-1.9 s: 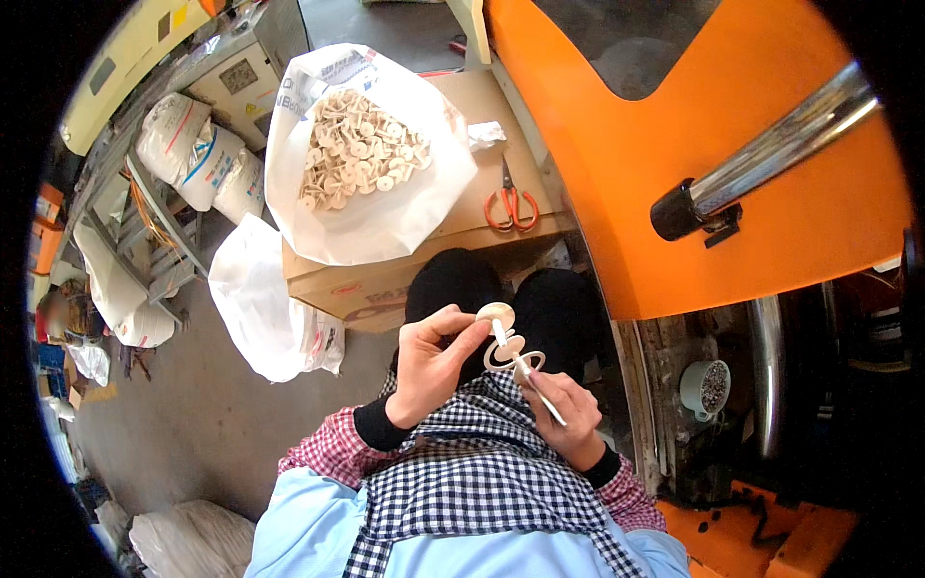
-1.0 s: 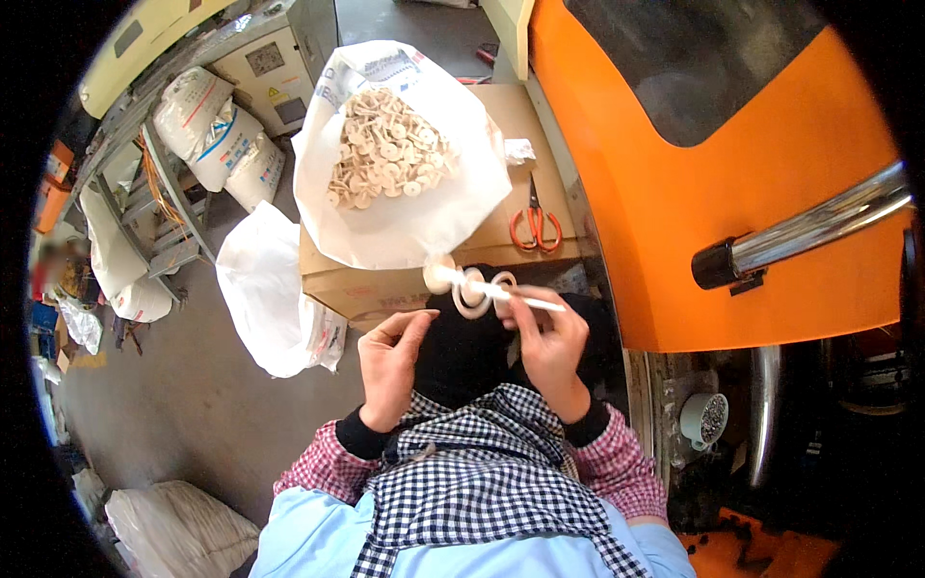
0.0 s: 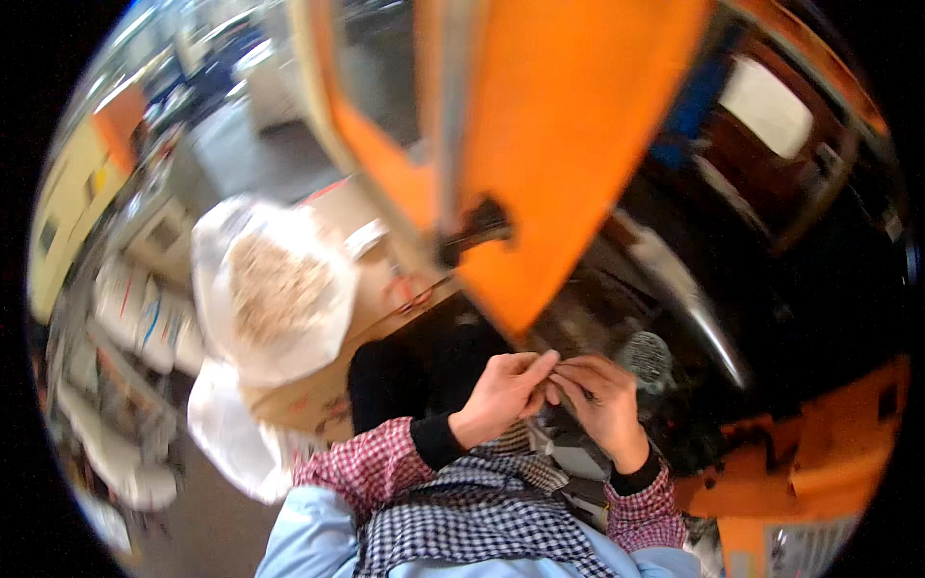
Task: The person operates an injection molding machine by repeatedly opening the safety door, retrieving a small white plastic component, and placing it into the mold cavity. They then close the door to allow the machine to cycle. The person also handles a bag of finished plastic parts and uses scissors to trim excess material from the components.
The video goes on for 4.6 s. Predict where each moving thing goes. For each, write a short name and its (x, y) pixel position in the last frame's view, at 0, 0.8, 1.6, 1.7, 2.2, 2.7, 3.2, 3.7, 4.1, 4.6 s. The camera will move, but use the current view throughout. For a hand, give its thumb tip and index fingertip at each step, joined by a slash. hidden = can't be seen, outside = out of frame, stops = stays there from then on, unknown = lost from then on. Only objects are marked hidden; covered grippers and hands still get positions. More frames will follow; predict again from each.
left hand: (551, 352)/(558, 381) (602, 334)/(600, 333) (581, 326)/(584, 326) (574, 326)/(578, 321) (571, 281)/(582, 297) (591, 275)/(601, 310) (585, 275)/(603, 288) (608, 293)/(611, 313) (590, 283)/(604, 298) (599, 345)/(602, 343)
right hand: (563, 379)/(561, 367) (703, 137)/(706, 141) (692, 136)/(694, 134) (683, 135)/(689, 127) (614, 225)/(613, 221) (601, 302)/(599, 291) (614, 256)/(615, 250) (618, 304)/(614, 295) (661, 228)/(656, 229) (721, 122)/(724, 126)

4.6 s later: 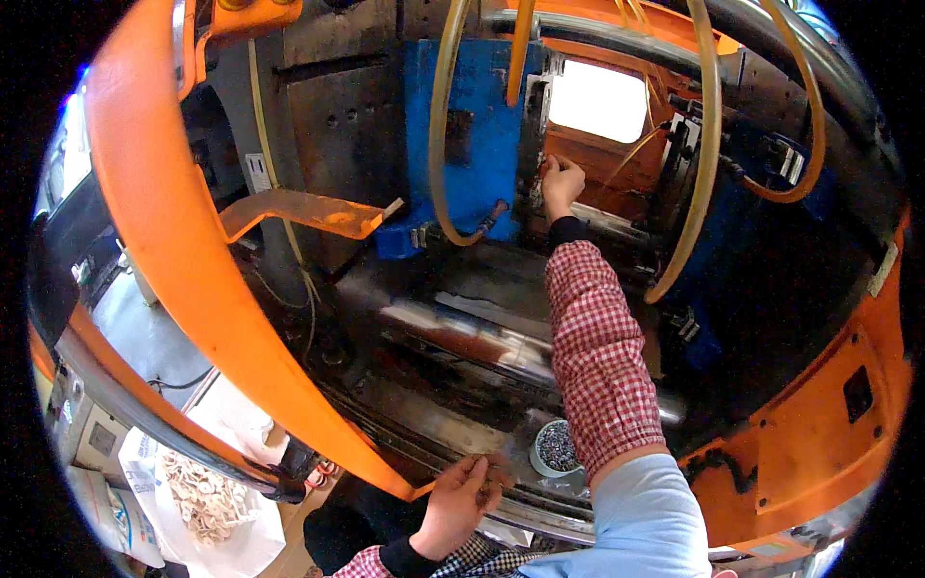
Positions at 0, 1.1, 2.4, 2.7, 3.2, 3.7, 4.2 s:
left hand: (492, 474)/(499, 465) (444, 428)/(457, 437) (479, 462)/(494, 450) (476, 462)/(490, 450) (465, 463)/(483, 468) (428, 439)/(459, 442) (435, 428)/(479, 437)
right hand: (551, 157)/(557, 157) (462, 301)/(465, 301) (539, 126)/(544, 125) (543, 124)/(546, 122) (533, 148)/(533, 127) (448, 363)/(449, 356) (469, 449)/(461, 437)

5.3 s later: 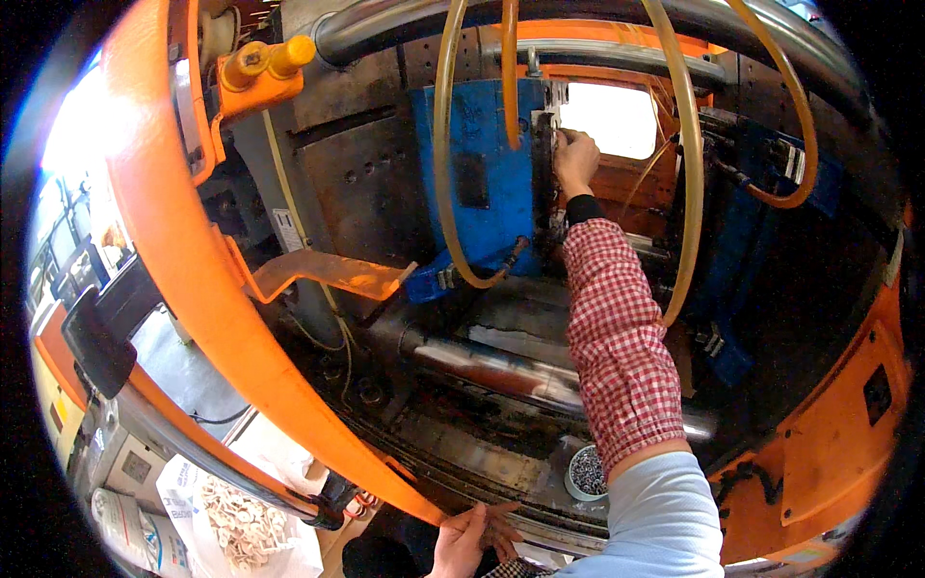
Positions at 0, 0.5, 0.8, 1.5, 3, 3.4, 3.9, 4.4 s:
orange sliding safety door: (195, 296) (195, 296) (195, 296) (327, 462) (344, 475) stops
white plastic sprue with discs: hidden hidden hidden hidden (294, 533) (288, 541) outside outside
left hand: (476, 506)/(507, 503) (493, 526)/(510, 519) (330, 521)/(242, 498) (538, 571)/(521, 551) outside outside/(309, 573) outside outside
right hand: (558, 133)/(563, 132) (558, 142)/(557, 131) (557, 151)/(554, 131) outside (309, 527)/(296, 517) (305, 538)/(298, 532) outside/(296, 574) (277, 527)/(291, 535)

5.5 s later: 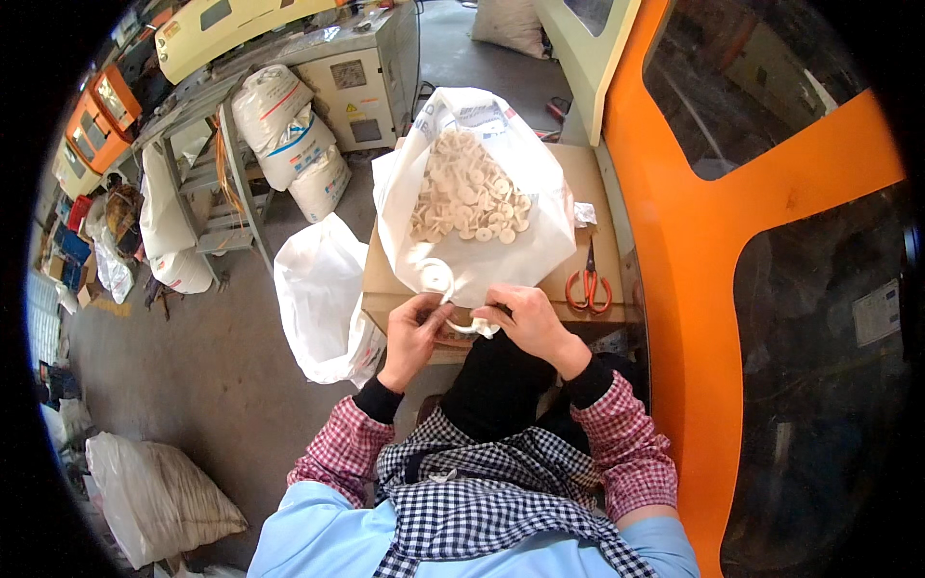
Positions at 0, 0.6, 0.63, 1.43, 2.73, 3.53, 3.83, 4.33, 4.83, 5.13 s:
white plastic sprue with discs: (449, 303) (449, 269) (453, 271) (456, 314) (416, 283) (440, 322) (414, 307) (457, 375) (323, 287) hidden
white plastic disc part: hidden hidden hidden hidden (449, 320) (470, 336) (464, 328) (461, 343) (476, 325) (492, 310)
white plastic disc part: hidden hidden hidden (466, 320) (458, 245) stops
left hand: (449, 313)/(451, 308) (453, 296)/(456, 291) (456, 300)/(461, 295) (452, 319)/(464, 324) (417, 299)/(421, 308) (440, 346)/(441, 352) (420, 325)/(433, 335) (438, 364)/(443, 354) (328, 301)/(329, 300) (350, 299)/(344, 289)
right hand: (479, 317)/(487, 307) (492, 246)/(491, 236) (488, 254)/(482, 241) (477, 346)/(460, 328) (480, 245)/(485, 255) (480, 332)/(467, 344) (478, 327)/(460, 340) (474, 333)/(470, 355) (488, 319)/(482, 344) (500, 312)/(495, 330)

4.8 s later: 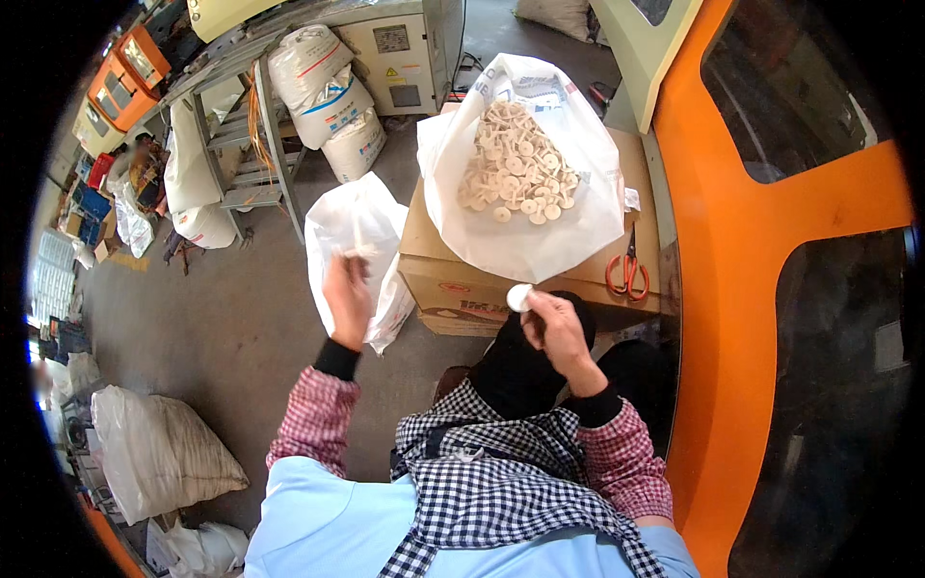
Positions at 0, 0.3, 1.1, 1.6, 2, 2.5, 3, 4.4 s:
small white cloth: (632, 199) (632, 199) (627, 197) (620, 197) (660, 202) (588, 294) (610, 297) (639, 207)
white plastic disc part: (519, 298) (537, 284) (506, 290) (518, 294) (538, 271) (555, 292) (564, 306) hidden
left hand: (363, 261)/(364, 260) (384, 261)/(378, 250) (497, 289)/(503, 289) (508, 291)/(512, 291) (532, 270)/(535, 273) (551, 298)/(551, 298) (563, 304)/(563, 306) (474, 211)/(472, 204)
right hand: (532, 292)/(523, 317) (546, 287)/(538, 304) (626, 204)/(629, 202) (614, 205)/(613, 208) (660, 217)/(656, 217) (571, 297)/(571, 287) (577, 294)/(578, 298) (628, 224)/(634, 211)

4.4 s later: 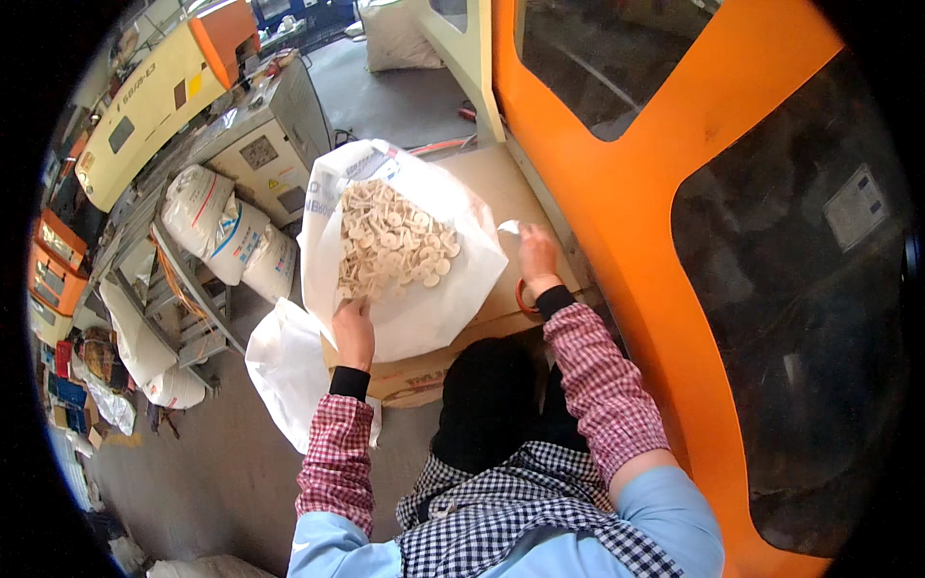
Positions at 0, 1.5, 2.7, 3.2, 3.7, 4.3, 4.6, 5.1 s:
orange sliding safety door: (752, 275) (752, 275) (667, 2) (663, 78) (698, 194) stops
white plastic sprue with discs: hidden hidden (860, 208) (844, 318) (595, 425) (509, 427) (483, 412) (499, 340)
right hand: (518, 241)/(519, 225) (589, 531)/(596, 508) (875, 222)/(861, 218) (853, 336)/(838, 323) (611, 454)/(616, 431) (541, 325)/(543, 319) (500, 254)/(505, 243) (521, 237)/(526, 241)

